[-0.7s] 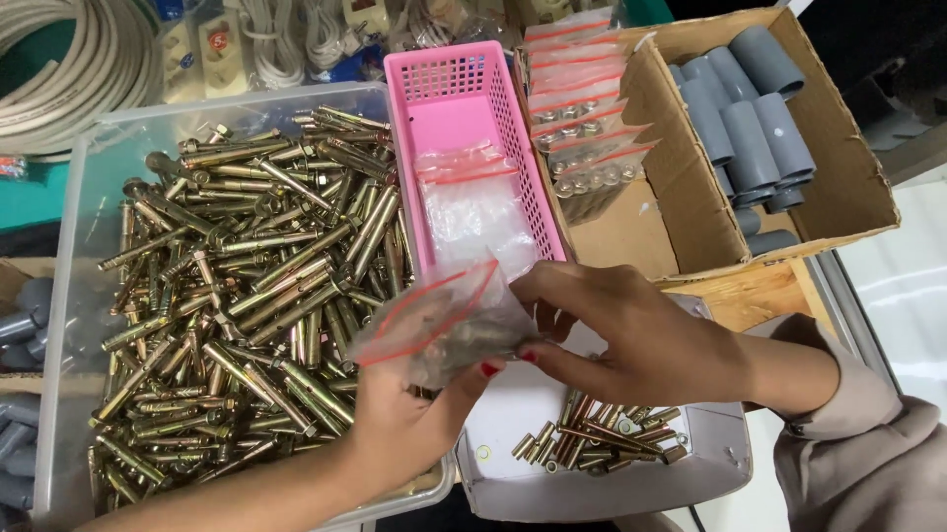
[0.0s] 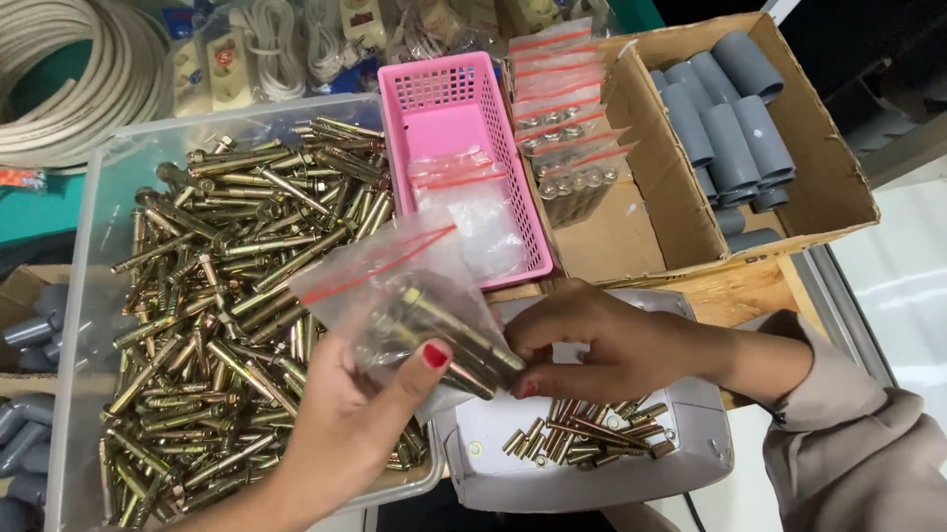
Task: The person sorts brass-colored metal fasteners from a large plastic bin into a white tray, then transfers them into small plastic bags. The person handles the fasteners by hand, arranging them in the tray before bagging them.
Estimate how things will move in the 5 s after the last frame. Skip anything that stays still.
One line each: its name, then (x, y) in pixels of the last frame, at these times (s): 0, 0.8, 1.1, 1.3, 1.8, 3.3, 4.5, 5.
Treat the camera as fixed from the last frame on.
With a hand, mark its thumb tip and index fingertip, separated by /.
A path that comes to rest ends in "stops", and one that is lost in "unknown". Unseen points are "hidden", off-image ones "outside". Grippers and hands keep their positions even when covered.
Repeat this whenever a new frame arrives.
clear red-striped zip bag of brass bolts: (414, 318) (421, 315) (424, 321) (424, 331) (388, 323) (497, 444) (504, 404) (498, 416)
left hand: (449, 349)/(458, 303) (441, 343)/(453, 298) (431, 316)/(442, 302) (442, 346)/(451, 339) (433, 342)/(435, 326) outside/(511, 291) (490, 413)/(506, 424) (492, 432)/(506, 443)
right hand: (516, 391)/(519, 391) (516, 341)/(530, 351) (509, 353)/(526, 361) (522, 343)/(530, 345) (524, 390)/(525, 396) (507, 434)/(479, 424) (549, 418)/(500, 367) (524, 435)/(501, 428)

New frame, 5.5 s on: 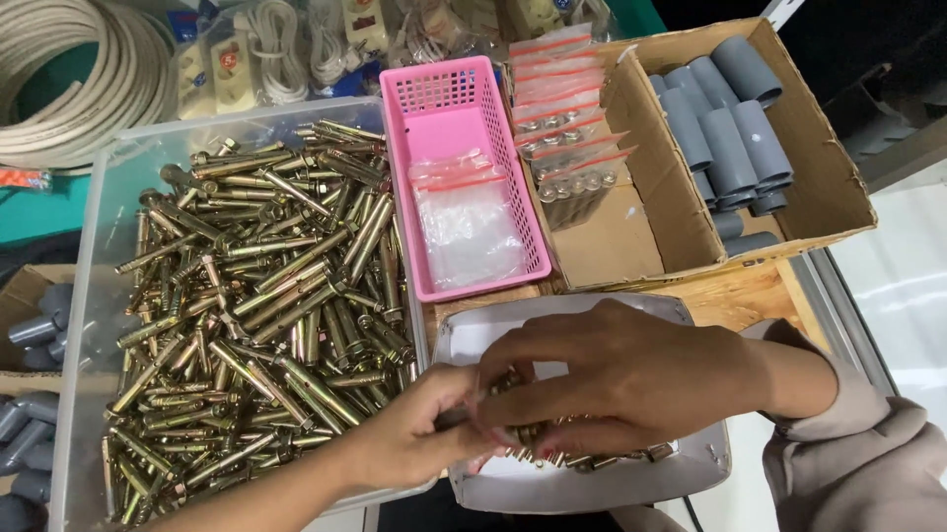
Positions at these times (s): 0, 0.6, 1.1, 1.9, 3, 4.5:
clear red-striped zip bag of brass bolts: (503, 414) (487, 416) (502, 403) (509, 387) (520, 416) (481, 325)
left hand: (505, 440)/(503, 437) (499, 457)/(515, 438) (518, 450)/(520, 398) (518, 425)/(527, 425) (541, 446)/(548, 404) (466, 339)/(473, 340)
right hand: (537, 448)/(489, 426) (506, 442)/(495, 419) (556, 416)/(523, 403) (590, 410)/(555, 392) (583, 486)/(551, 479) (587, 319)/(492, 336)

